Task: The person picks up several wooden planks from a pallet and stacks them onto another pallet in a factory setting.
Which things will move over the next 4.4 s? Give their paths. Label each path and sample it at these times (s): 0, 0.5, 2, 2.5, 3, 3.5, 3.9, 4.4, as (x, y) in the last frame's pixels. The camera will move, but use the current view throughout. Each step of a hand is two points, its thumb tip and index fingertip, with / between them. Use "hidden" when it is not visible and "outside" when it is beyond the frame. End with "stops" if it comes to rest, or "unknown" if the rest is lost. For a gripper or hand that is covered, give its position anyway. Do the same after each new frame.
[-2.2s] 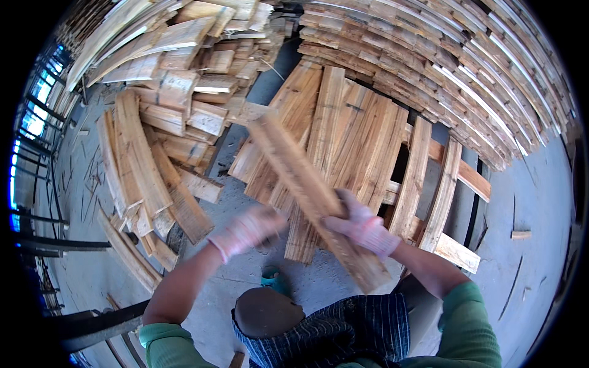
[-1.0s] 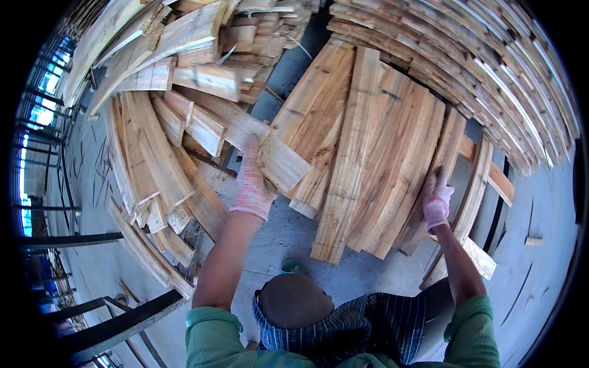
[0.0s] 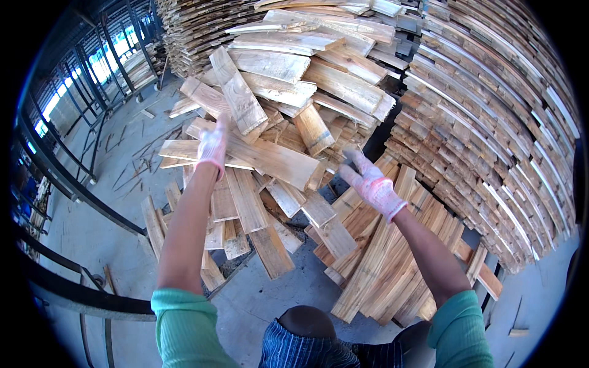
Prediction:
pale plank with knot: (237, 89) (210, 95) (333, 203) (406, 263) (404, 265) (407, 267) (445, 271) (467, 315)
light tan plank: (265, 64) (261, 68) (413, 255) (443, 289) (437, 288) (442, 289) stops
long narrow plank with dark marks: (475, 265) (475, 265) (475, 265) (475, 265) (475, 265) (475, 265) (475, 265) (475, 309)
left hand: (226, 116)/(204, 129) (257, 99)/(226, 114) (338, 271)/(336, 257) (401, 294)/(397, 263) (314, 275)/(309, 270) (355, 285)/(353, 263) (364, 271)/(362, 247) (452, 311)/(460, 294)
right hand: (340, 167)/(345, 151) (287, 79)/(316, 84) (387, 299)/(404, 292) (427, 304)/(441, 305) (433, 279)/(451, 278) (402, 267)/(420, 263) (437, 286)/(449, 270) (456, 319)/(469, 312)

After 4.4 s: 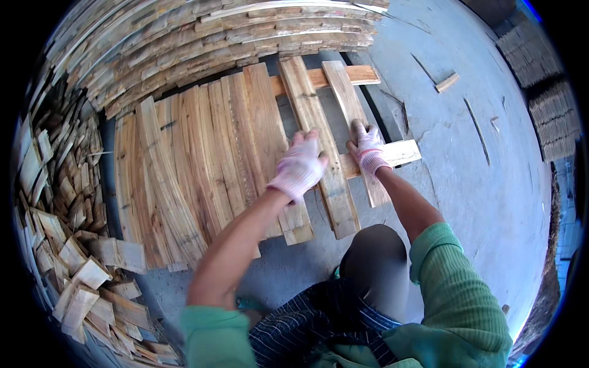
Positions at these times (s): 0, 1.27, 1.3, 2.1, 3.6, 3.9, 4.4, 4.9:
greyish flat plank: (112, 251) (112, 251) (112, 251) (143, 266) (308, 130) (296, 136) stops
pale plank with knot: (356, 129) (253, 172) (253, 172) (253, 172) hidden hidden hidden hidden
long narrow plank with dark marks: (319, 145) (213, 185) stops
bunch of short reddish planks: hidden (79, 325) (79, 325) (79, 325) (137, 293) (239, 184) (257, 172) (328, 154)
left hand: (320, 154)/(308, 129) (89, 253)/(66, 242) (91, 252)/(67, 240) (132, 319)/(111, 297) outside (287, 263)/(293, 257) (324, 268)/(323, 258) (389, 256)/(389, 245)
right hand: (349, 143)/(356, 122) (166, 225)/(160, 207) (153, 236)/(146, 215) (217, 276)/(184, 238) (300, 167)/(315, 129) (288, 165)/(300, 134) (278, 167)/(265, 166) (366, 158)/(326, 175)

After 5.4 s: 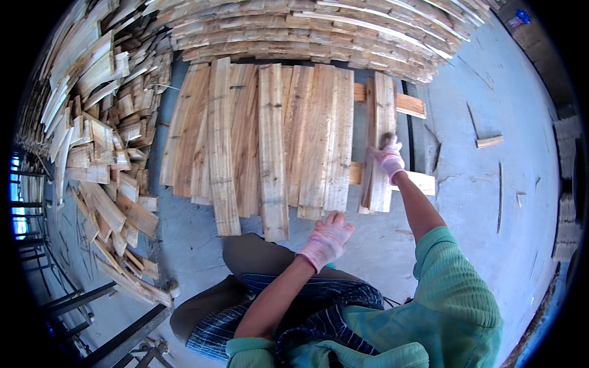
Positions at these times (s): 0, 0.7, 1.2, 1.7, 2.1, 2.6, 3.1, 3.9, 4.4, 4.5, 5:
long narrow plank with dark marks: (272, 150) (272, 150) (272, 150) (268, 152) (296, 149) (304, 143) (304, 142) (302, 143) (285, 144) (284, 142) (238, 76)
long narrow pale plank: (221, 145) (221, 145) (221, 145) (221, 145) (221, 145) (218, 144) (215, 152) (213, 219) (266, 225) (264, 218) (260, 209)
bunch of short reddish planks: (380, 143) (390, 140) (369, 137) (359, 131) stops
long slender wooden slat: hidden (77, 280) (77, 280) (92, 296) (104, 265) (219, 143) (218, 152) (201, 215) (256, 228) (254, 221) (247, 211)
left hand: (341, 244)/(347, 230) (226, 216)/(220, 204) (150, 211)/(134, 215) (183, 356)/(164, 331) (219, 358)/(179, 324) (232, 178)/(210, 159) (221, 151)/(198, 134) (265, 223)/(260, 213) (273, 220)/(277, 216) (274, 210)/(278, 207) (275, 204)/(278, 199)
right hand: (368, 150)/(390, 133) (382, 145)/(390, 133) (362, 139)/(362, 126) (263, 155)/(277, 126) (299, 159)/(301, 128) (305, 156)/(309, 133) (303, 155)/(310, 132) (309, 156)/(302, 129) (298, 160)/(292, 135) (300, 159)/(293, 134) (254, 90)/(245, 70)

